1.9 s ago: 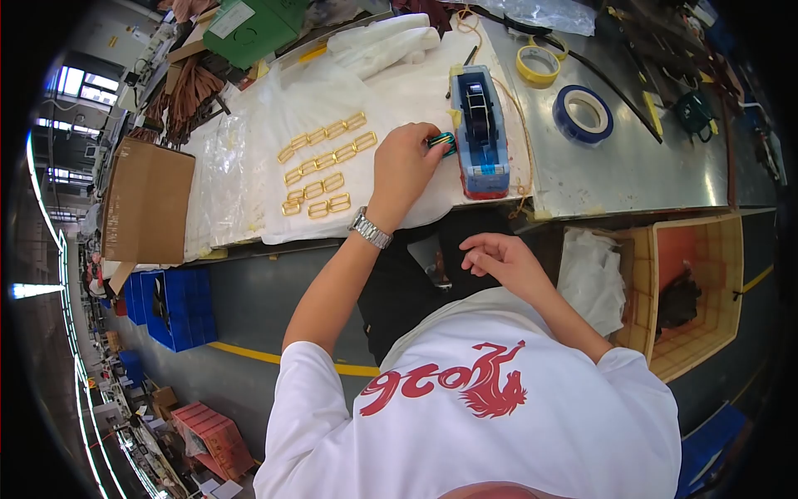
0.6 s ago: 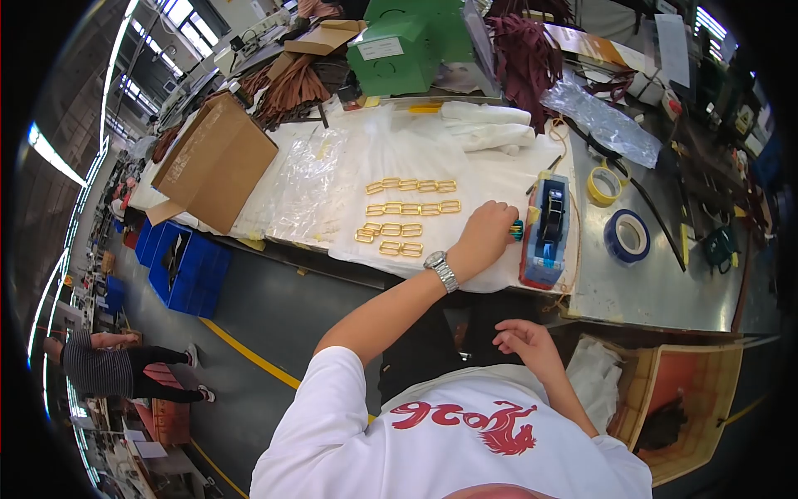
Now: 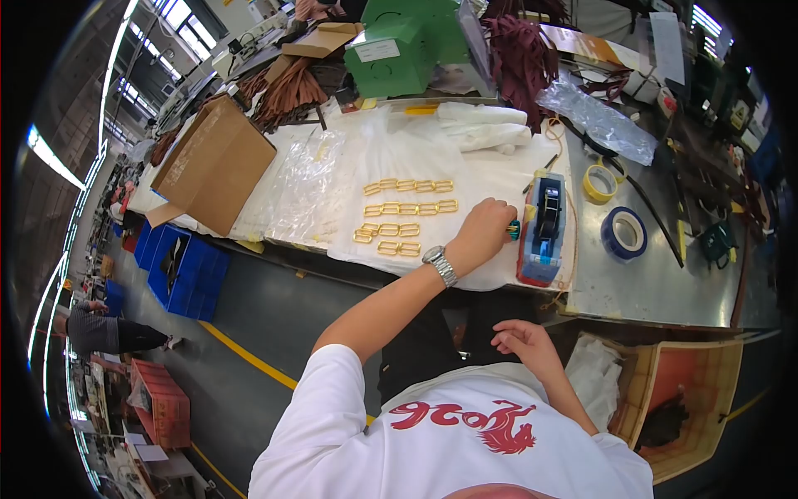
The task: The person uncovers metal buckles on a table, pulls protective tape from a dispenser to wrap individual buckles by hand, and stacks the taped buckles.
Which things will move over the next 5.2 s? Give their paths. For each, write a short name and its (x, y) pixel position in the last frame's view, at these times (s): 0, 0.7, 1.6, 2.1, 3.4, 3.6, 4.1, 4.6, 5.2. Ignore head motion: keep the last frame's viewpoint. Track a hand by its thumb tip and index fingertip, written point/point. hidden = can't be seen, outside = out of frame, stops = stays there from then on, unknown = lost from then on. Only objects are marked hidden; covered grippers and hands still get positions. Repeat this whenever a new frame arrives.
gold metal buckle: (448, 205) (448, 205) (448, 205) (448, 205) (453, 202) (454, 202) (468, 235) (484, 257) (513, 259)
left hand: (506, 237)/(509, 225) (507, 238)/(508, 227) (507, 240)/(515, 218) (508, 243)/(509, 220) (452, 206)/(449, 208) (448, 204)/(445, 204) (465, 235)/(463, 236) (479, 252)/(480, 255) (511, 254)/(511, 257)
right hand: (502, 336)/(495, 329) (501, 339)/(494, 331) (501, 341)/(494, 334) (501, 342)/(493, 335) (486, 371)/(481, 365) (484, 372)/(481, 366) (505, 363)/(499, 360) (591, 292)/(580, 286) (542, 251)/(543, 258)

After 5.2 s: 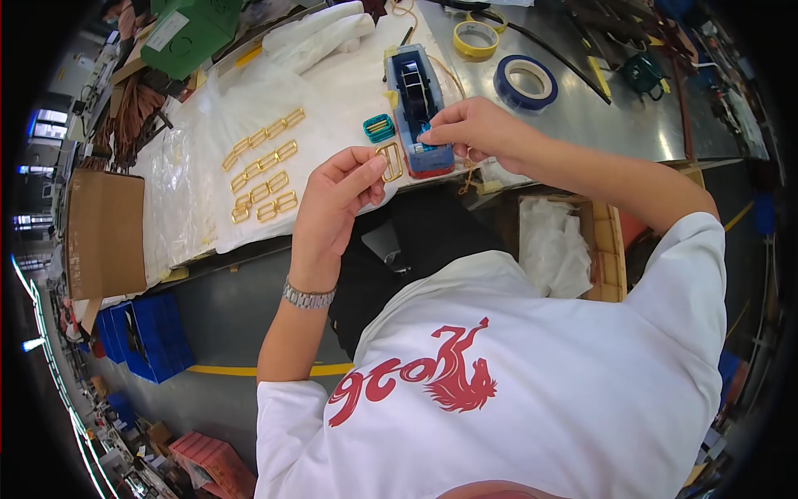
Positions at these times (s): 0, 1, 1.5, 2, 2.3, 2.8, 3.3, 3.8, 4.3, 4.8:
gold metal buckle: (389, 162) (443, 192) (443, 191) (440, 191) (445, 206) (439, 205) (439, 202) (440, 187) (442, 191) (437, 183)
blue protective tape strip: (425, 132) (447, 166) (443, 160) (442, 169) (443, 169) (438, 165) (439, 163) stops
left hand: (379, 160)/(383, 161) (438, 183)/(436, 191) (442, 183)/(437, 191) (435, 190)/(434, 185) (439, 199)/(441, 201) (431, 187)/(431, 207) (428, 187)/(441, 203) (426, 180)/(430, 197) (434, 212)/(432, 200) (434, 184)/(432, 189)
right hand: (421, 138)/(428, 145) (457, 205)/(436, 199) (440, 207)/(431, 204) (441, 207)/(433, 205) (446, 223)/(435, 222) (445, 229)/(438, 217) (438, 226)/(440, 183) (434, 204)/(433, 178) (434, 208)/(429, 194) (436, 207)/(427, 205)

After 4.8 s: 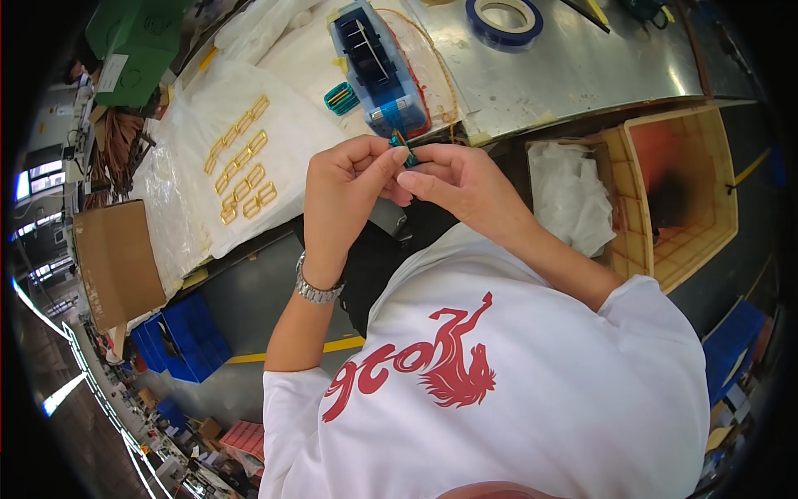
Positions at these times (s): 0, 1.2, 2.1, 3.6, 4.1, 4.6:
gold metal buckle: (403, 150) (400, 141) (412, 180) (379, 220) (387, 233) (395, 229)
left hand: (401, 152)/(402, 157) (390, 125)/(383, 143) (409, 194)/(406, 164) (374, 231)/(383, 244) (384, 247)/(369, 226) (386, 245)/(371, 239)
right hand: (404, 178)/(399, 176) (397, 158)/(399, 133) (419, 175)/(413, 177) (381, 210)/(381, 209) (389, 214)/(389, 219) (387, 211)/(389, 216)

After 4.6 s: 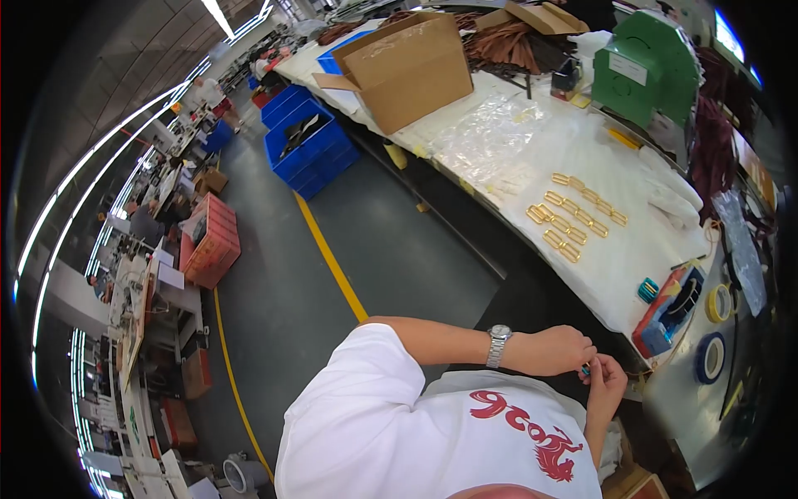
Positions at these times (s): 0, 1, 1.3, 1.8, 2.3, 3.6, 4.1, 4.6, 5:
gold metal buckle: (586, 369) (586, 359) (583, 360) (572, 365) (571, 365) (576, 366) (636, 303) (653, 287) (653, 287)
left hand: (576, 369)/(578, 357) (586, 356)/(571, 366) (584, 356)/(568, 367) (580, 357)/(563, 366) (581, 355)/(562, 367) (567, 368)/(572, 358) (624, 315)/(637, 295) (648, 293)/(654, 278) (646, 295)/(655, 279)
right hand: (593, 358)/(587, 359) (598, 354)/(593, 355) (594, 354)/(589, 355) (586, 356)/(580, 356) (585, 354)/(581, 355) (584, 355)/(579, 355) (604, 359)/(598, 350) (606, 371)/(603, 361) (602, 370)/(599, 362)

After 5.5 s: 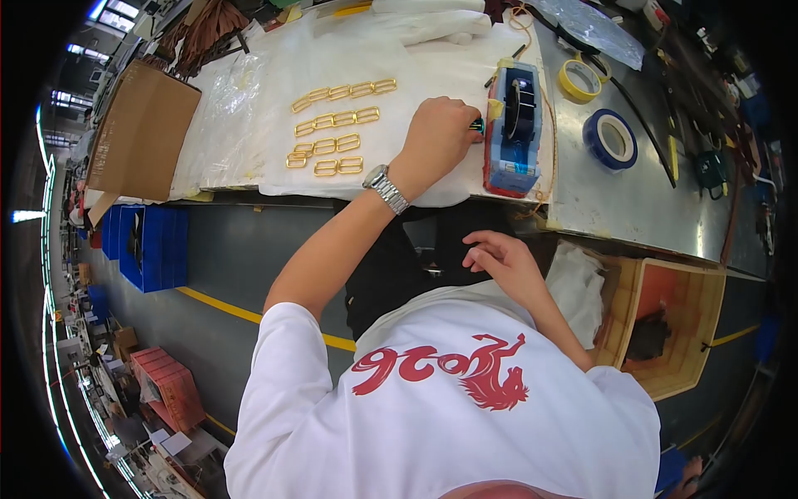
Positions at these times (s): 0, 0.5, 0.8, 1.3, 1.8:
gold metal buckle: (350, 166) (360, 153) (366, 145) (379, 128) (504, 218)
blue protective tape strip: (515, 160) (515, 160) (515, 160) (518, 154) (517, 189)
left hand: (474, 139)/(472, 122) (369, 150)/(362, 147) (354, 170)/(352, 167) (379, 137)/(379, 135) (513, 208)/(508, 216)
right hand: (475, 253)/(466, 243) (527, 238)/(517, 228) (564, 162)/(553, 163) (520, 161)/(523, 161) (513, 235)/(506, 229)

